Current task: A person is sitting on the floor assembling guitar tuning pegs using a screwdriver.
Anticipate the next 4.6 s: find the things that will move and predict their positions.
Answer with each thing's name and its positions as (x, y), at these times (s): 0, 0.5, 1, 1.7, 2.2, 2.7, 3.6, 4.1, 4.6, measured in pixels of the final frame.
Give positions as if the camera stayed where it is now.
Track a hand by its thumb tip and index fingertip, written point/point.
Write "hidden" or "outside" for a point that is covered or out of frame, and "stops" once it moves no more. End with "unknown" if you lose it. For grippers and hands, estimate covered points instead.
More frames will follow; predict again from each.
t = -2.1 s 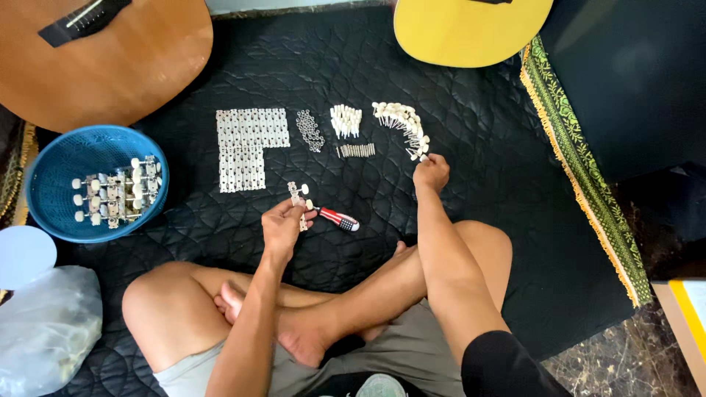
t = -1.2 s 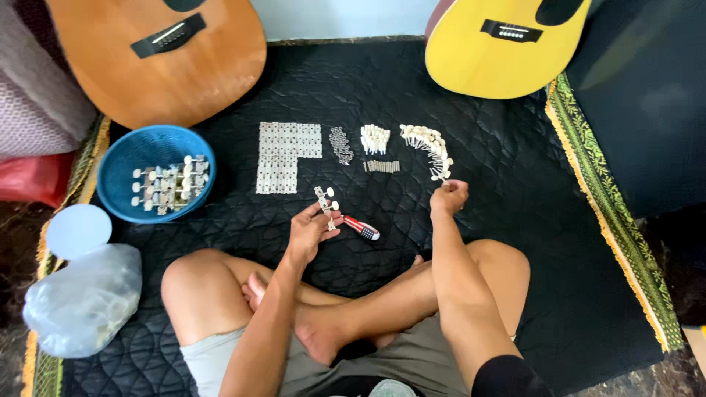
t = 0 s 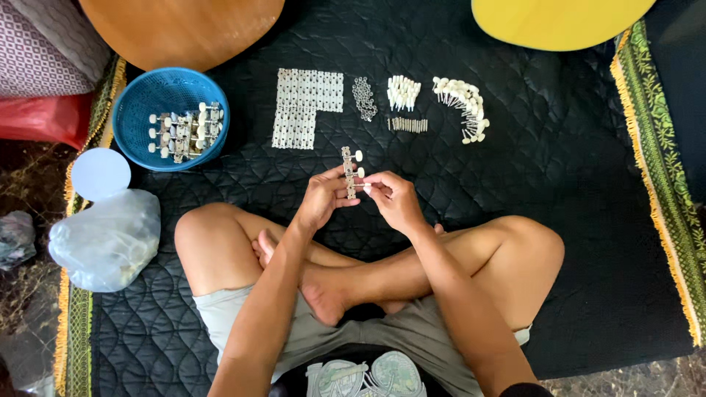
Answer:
tuning key with white knob: (364, 185) (364, 182) (362, 180) (360, 174) (362, 180) (355, 174) (361, 181) (359, 177) (366, 169)
small metal string post: (426, 126) (426, 126) (426, 126) (426, 126) (426, 126) (426, 126) (426, 126) (426, 133) (380, 159)
left hand: (348, 183)/(357, 165) (351, 182)/(357, 160) (351, 181)/(356, 155) (353, 176)/(352, 153) (356, 180)/(355, 156) (349, 178)/(347, 154) (354, 175)/(354, 163) stops
right hand: (368, 188)/(363, 180) (365, 182)/(360, 174) (366, 178)/(361, 174) (360, 180)/(358, 170) (367, 178)/(363, 188) (361, 173)/(358, 171) (424, 131)/(426, 115) (429, 136)/(430, 132) (386, 166)/(385, 158)

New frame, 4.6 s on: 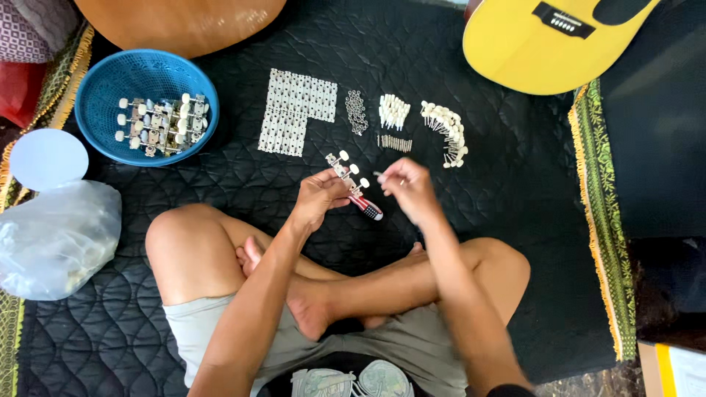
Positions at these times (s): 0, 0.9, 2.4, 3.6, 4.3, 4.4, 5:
metal tuning machine plate with white knobs: (344, 175) (346, 183) (348, 204) (348, 205) (343, 195) (342, 191) (341, 186)
tuning key with white knob: (363, 183) (362, 178) (339, 186) (340, 185) (333, 176) (333, 174) (330, 170)
small metal string post: (378, 174) (357, 195) hidden hidden hidden hidden hidden
left hand: (351, 185)/(348, 171) (353, 186)/(348, 182) (357, 197)/(359, 196) (358, 197)/(357, 192) (346, 187)/(351, 195) (345, 187)/(352, 195) (342, 179)/(349, 188)
right hand: (383, 182)/(383, 174) (356, 191)/(355, 185) (356, 194)/(350, 188) (357, 192)/(351, 190) (366, 170)/(360, 159) (371, 153)/(366, 141) (357, 144)/(359, 137)

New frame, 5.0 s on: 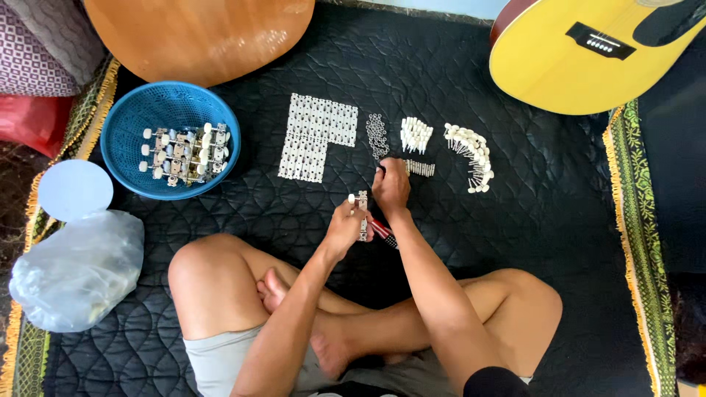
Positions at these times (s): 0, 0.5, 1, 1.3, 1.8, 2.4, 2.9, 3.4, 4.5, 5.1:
small metal gear: hidden hidden (380, 164) (393, 189) (385, 198) (373, 203) (372, 205) (372, 205) (370, 206) hidden
right hand: (379, 169)/(381, 162) (379, 162)/(381, 162) (380, 163)/(383, 162) (395, 190)/(396, 186) (386, 197)/(384, 192) (375, 204)/(374, 200) (374, 206)/(372, 203) (374, 206)/(377, 204) (370, 208)/(372, 204) (382, 241)/(387, 222)

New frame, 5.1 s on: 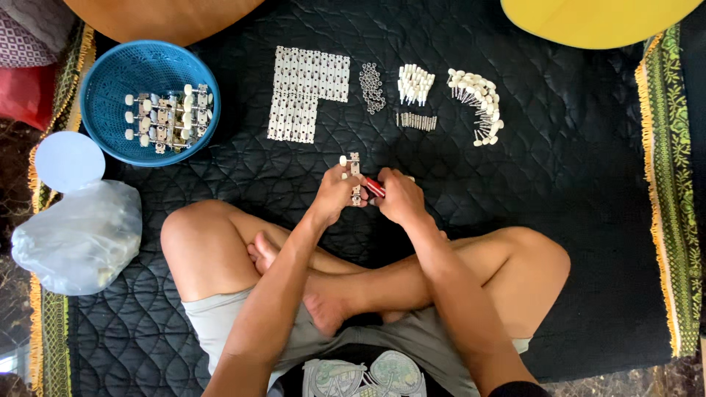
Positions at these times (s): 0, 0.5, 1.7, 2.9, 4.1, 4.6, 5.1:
metal tuning machine plate with white knobs: (355, 179) (353, 180) (353, 179) (349, 171) (342, 165) stops
American flag pattern screwdriver: (375, 187) (395, 165) (382, 172) (376, 178) stops
left hand: (359, 177)/(362, 173) (355, 179)/(358, 175) (355, 176)/(360, 182) (350, 173)/(343, 162) stops
right hand: (376, 203)/(381, 182) (402, 175)/(399, 160) (392, 181)/(383, 167) (382, 188)/(373, 178) (379, 189)/(383, 172) (380, 185)/(389, 169) (382, 181)/(386, 170)

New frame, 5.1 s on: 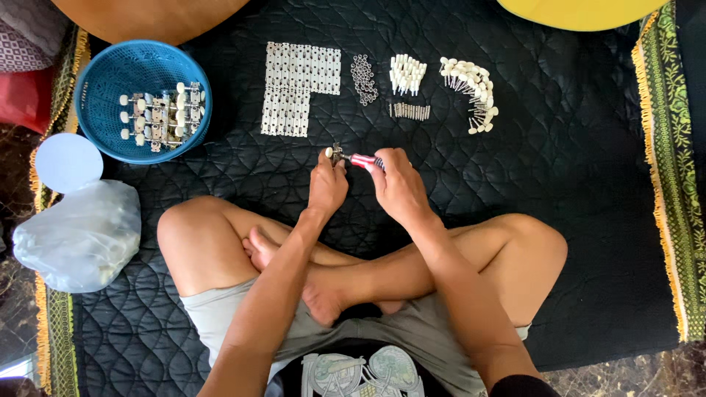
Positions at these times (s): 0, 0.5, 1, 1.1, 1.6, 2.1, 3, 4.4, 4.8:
metal tuning machine plate with white knobs: (336, 157) (338, 158) (337, 157) (337, 157) (336, 158) (333, 165) (329, 169) (337, 150) (331, 152)
American flag pattern screwdriver: (366, 161) (366, 163) (369, 162) (369, 163) (364, 163) (360, 172) (362, 179) (382, 164) (376, 163)
tuning key with white knob: (329, 152) (330, 153) (329, 154) (329, 153) (329, 154) (327, 161) (321, 165) (328, 147) (325, 149)
left hand: (342, 163)/(333, 152) (344, 163)/(332, 152) (342, 163)/(331, 152) (343, 163)/(331, 152) (342, 164)/(331, 154) (339, 170)/(330, 160) (337, 173)/(338, 177) (345, 156)/(330, 141) (340, 157)/(324, 142)
right hand: (372, 168)/(376, 157) (372, 166)/(376, 157) (371, 170)/(381, 152) (373, 172)/(379, 154) (367, 170)/(372, 157) (364, 177)/(369, 168) (368, 187)/(370, 174) (392, 174)/(401, 157) (379, 179)/(388, 155)

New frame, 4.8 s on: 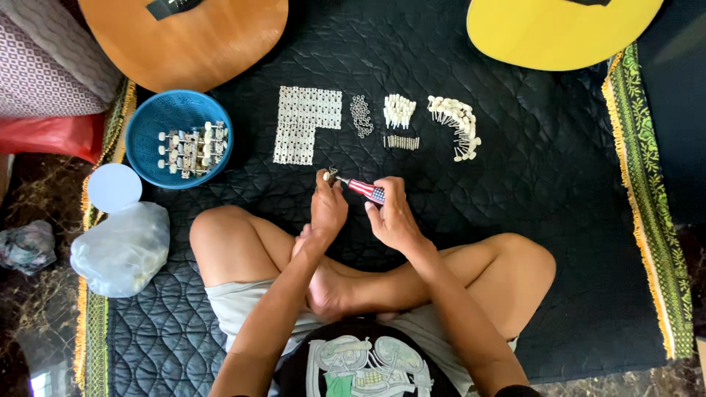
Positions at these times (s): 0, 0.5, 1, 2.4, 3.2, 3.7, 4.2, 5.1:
American flag pattern screwdriver: (365, 190) (356, 186) (354, 186) (338, 186) stops
left hand: (339, 183)/(326, 170) (339, 185)/(328, 172) (336, 184)/(328, 173) (332, 184)/(324, 176) (331, 185)/(324, 177) (338, 187)/(329, 178) (341, 194)/(330, 185) (340, 195)/(328, 184)
right hand: (368, 203)/(375, 183) (361, 195)/(363, 183) (360, 190)/(365, 181) (343, 196)/(343, 179) (339, 196)/(343, 178) (349, 196)/(348, 176) (344, 196)/(342, 183) (347, 189)/(350, 180)

